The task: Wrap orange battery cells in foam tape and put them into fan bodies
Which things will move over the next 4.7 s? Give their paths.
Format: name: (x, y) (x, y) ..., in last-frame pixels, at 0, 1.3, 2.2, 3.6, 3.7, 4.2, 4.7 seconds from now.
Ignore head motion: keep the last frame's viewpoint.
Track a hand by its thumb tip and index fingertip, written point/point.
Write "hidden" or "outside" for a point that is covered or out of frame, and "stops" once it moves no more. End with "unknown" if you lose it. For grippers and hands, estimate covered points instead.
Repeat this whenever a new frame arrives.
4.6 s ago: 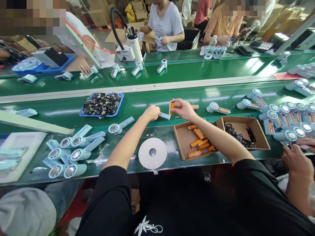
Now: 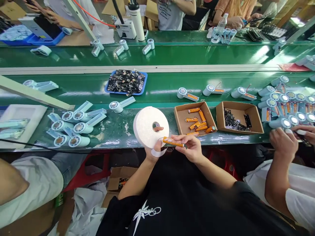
white foam tape roll: (151, 127) (153, 141) (159, 136) (151, 131) (152, 133) stops
orange battery cell: (172, 142) (182, 136) (180, 132) (217, 123) (215, 125) (191, 112) (128, 91)
light blue fan body: (121, 105) (121, 105) (121, 105) (121, 105) (121, 105) (122, 100) (123, 99)
left hand: (161, 140)/(160, 129) (146, 150)/(157, 143) (152, 145)/(166, 142) (141, 153)/(153, 132) (140, 153)/(152, 134) (121, 106)/(123, 105) (120, 97)/(122, 97)
right hand: (177, 149)/(183, 145) (181, 143)/(177, 130) (180, 132)/(177, 125) (217, 123)/(228, 122) (216, 122)/(227, 123) (188, 111)/(197, 103) (124, 93)/(124, 89)

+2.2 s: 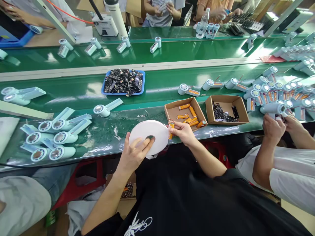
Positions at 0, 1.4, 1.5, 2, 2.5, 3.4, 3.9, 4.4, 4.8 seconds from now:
white foam tape roll: (149, 137) (141, 132) (143, 134) (142, 135) (142, 135) (142, 135) (140, 129) (137, 126) (150, 131)
orange battery cell: (171, 130) (206, 118) (204, 119) (180, 109) (113, 93) (124, 98) stops
light blue fan body: (107, 108) (107, 108) (107, 108) (107, 103) (109, 102) (118, 98) stops
orange battery cell: hidden hidden hidden hidden hidden hidden hidden (181, 117) (171, 115)
left hand: (143, 147)/(157, 142) (132, 156)/(144, 133) (132, 157)/(143, 135) (107, 109)/(109, 108) (105, 100)/(107, 100) (131, 130)/(131, 119) (136, 143)/(136, 131) (144, 141)/(137, 127) (143, 146)/(150, 134)
right hand: (170, 130)/(167, 123) (205, 117)/(216, 115) (204, 117)/(215, 116) (175, 108)/(183, 99) (108, 95)/(107, 91) (146, 109)/(148, 112) (157, 157)/(153, 143) (180, 117)/(178, 112) (179, 122)/(176, 120)

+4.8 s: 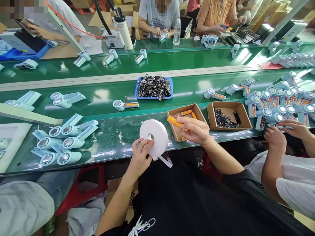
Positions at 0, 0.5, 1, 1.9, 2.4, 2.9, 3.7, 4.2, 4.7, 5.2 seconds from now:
white foam tape roll: (154, 137) (150, 137) (156, 139) (141, 138) (141, 138) (141, 138) (141, 138) (139, 138) (137, 121) (147, 128)
orange battery cell: (175, 122) (169, 132) (185, 109) (200, 104) (129, 78) (129, 84) (131, 85) (156, 92) stops
light blue fan body: (68, 101) (68, 101) (68, 101) (108, 93) (127, 89) (126, 89) (128, 87) (150, 92) stops
left hand: (147, 151)/(154, 140) (140, 149)/(154, 141) (155, 151)/(159, 141) unknown
right hand: (181, 128)/(180, 127) (171, 137)/(168, 124) (191, 105)/(192, 104) (213, 114)/(216, 107) (135, 87)/(133, 82) (135, 91)/(133, 88) (137, 94)/(136, 93) (187, 135)/(182, 132) (180, 123)/(176, 120) (182, 114)/(182, 108)

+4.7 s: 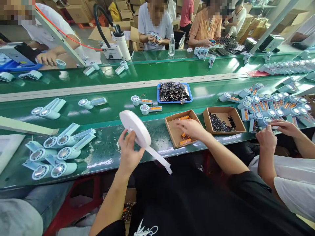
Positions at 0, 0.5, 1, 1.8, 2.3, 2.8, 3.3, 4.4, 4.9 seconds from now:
white foam tape roll: (135, 128) (145, 135) (154, 140) (155, 145) (145, 146) (146, 149) stops
orange battery cell: (184, 119) (179, 121) (175, 127) (175, 130) (159, 151) (157, 166) (161, 159) hidden (145, 104)
light blue fan body: (92, 103) (92, 103) (92, 103) (92, 103) (92, 103) (92, 103) (92, 103) (140, 105) (141, 107)
left hand: (143, 143)/(136, 130) (143, 148)/(147, 137) (148, 153)/(157, 142) (160, 157)/(161, 146) (153, 156)/(153, 146) (158, 157)/(160, 161) (158, 156)/(159, 158) (137, 110)/(141, 110) (141, 106)/(143, 107)
right hand: (178, 128)/(174, 126) (179, 121)/(179, 115) (180, 128)/(179, 127) (173, 130)/(175, 125) (159, 161)/(157, 160) (162, 172)/(162, 170) (162, 169)/(155, 159) unknown

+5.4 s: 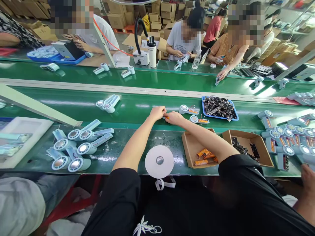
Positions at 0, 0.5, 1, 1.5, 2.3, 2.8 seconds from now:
light blue fan body: (198, 120) (198, 120) (191, 113) (193, 114) (156, 119) hidden
light blue fan body: (188, 110) (189, 109) (191, 107) (193, 108) (160, 111) hidden
orange battery cell: (165, 117) (173, 118) (177, 118) (182, 118) (156, 132) (165, 130)
light blue fan body: (162, 115) (170, 116) (174, 116) (179, 117) (152, 132) (162, 129)
left hand: (164, 112)/(166, 113) (167, 111)/(167, 113) (170, 112)/(169, 113) (173, 113)/(173, 114) (149, 124)/(151, 125) (159, 124)/(159, 124)
right hand: (166, 119)/(164, 116) (187, 116)/(184, 110) (193, 118)/(190, 111) (194, 120)/(193, 108) (161, 121)/(162, 112) unknown

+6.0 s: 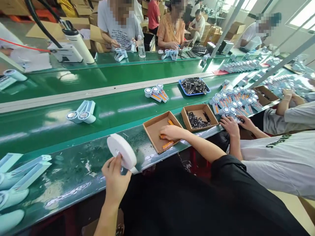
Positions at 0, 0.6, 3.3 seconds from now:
white foam tape roll: (122, 151) (129, 151) (126, 156)
orange battery cell: (164, 136) (147, 136) (135, 119)
left hand: (128, 164)/(124, 152) (119, 167)/(134, 152) (128, 112)/(132, 111)
right hand: (163, 136)/(161, 136) (146, 140)/(151, 142) (129, 117)/(130, 113)

